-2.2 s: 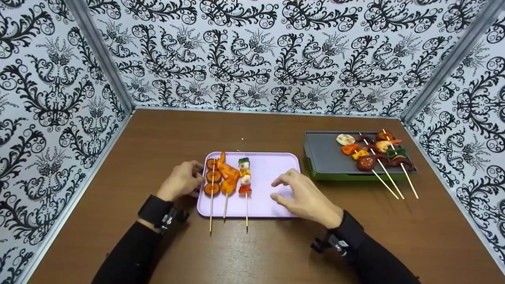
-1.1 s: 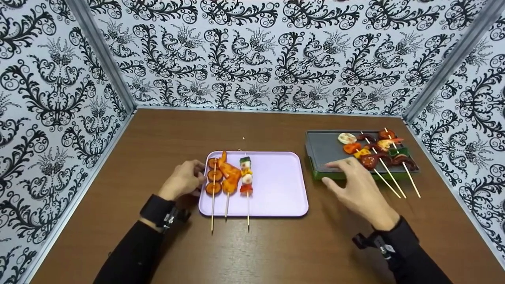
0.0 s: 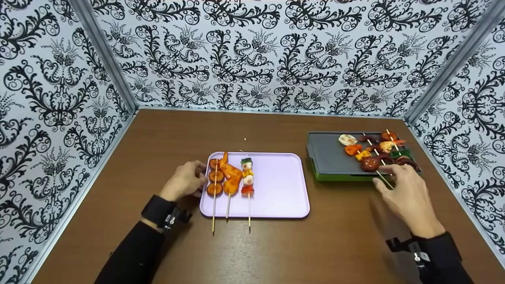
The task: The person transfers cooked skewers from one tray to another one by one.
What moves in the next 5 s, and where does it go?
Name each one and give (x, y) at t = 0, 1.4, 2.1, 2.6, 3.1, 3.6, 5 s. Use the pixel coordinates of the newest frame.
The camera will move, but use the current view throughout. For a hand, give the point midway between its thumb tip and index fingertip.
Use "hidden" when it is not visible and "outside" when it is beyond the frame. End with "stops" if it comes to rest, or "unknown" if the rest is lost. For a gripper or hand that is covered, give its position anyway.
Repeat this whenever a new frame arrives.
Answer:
mushroom, pepper and onion skewer: (364, 155) (363, 156) (363, 156) (363, 156) (363, 156) (364, 154) (344, 150)
right hand: (379, 176) (385, 181) (385, 181) (383, 181) (380, 181) (379, 181) (356, 181)

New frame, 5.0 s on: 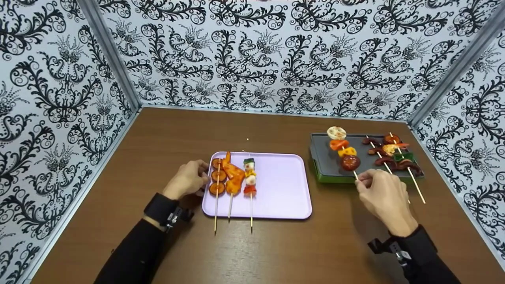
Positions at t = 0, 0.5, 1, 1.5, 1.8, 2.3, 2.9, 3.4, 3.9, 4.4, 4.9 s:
mushroom, pepper and onion skewer: (347, 152) (335, 153) (324, 155) (309, 157) (300, 161) (288, 168) (276, 175) (271, 177) (267, 178) (264, 179) (262, 180)
right hand: (359, 183) (347, 185) (336, 186) (321, 189) (314, 192) (301, 198) (288, 205) (283, 207) (279, 209) (272, 211) (264, 214)

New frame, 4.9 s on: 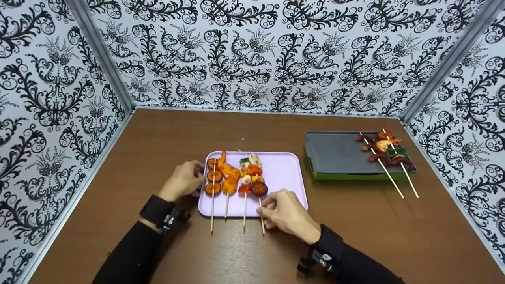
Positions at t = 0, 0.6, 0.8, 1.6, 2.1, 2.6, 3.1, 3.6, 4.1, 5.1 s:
right hand: (260, 212) (261, 214) (262, 214) (268, 208) (275, 199) (282, 192) (292, 189) (307, 183) (324, 178) (377, 170)

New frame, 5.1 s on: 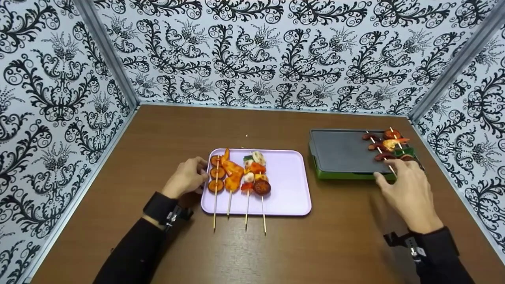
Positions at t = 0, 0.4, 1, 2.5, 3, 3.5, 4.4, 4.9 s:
dark red sausage skewer: (377, 147) (377, 147) (378, 147) (375, 147) (372, 145) (367, 143) (351, 143) (336, 146)
right hand: (383, 170) (391, 172) (396, 177) (393, 180) (388, 178) (382, 178) (365, 180) (351, 184)

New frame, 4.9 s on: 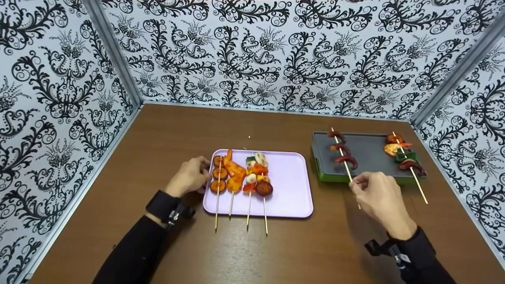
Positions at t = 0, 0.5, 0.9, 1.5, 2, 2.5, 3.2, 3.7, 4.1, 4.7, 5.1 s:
dark red sausage skewer: (340, 148) (323, 153) (311, 156) (295, 159) (284, 168) (277, 173) stops
right hand: (354, 187) (338, 192) (327, 196) (311, 199) (299, 206) (292, 210) (287, 211) (284, 213) (286, 211) (292, 205) (298, 200)

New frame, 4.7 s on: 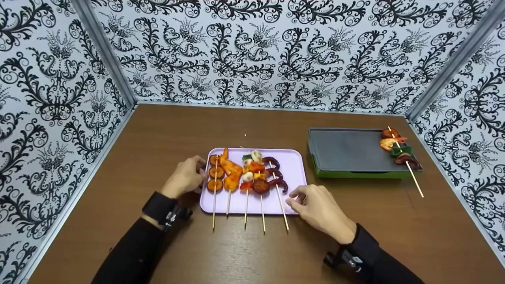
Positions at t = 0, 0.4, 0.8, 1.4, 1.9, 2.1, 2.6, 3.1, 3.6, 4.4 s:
right hand: (289, 203) (295, 197) (305, 188) (327, 173) (351, 163) (361, 160) (385, 158) (405, 158) (415, 166) (410, 184)

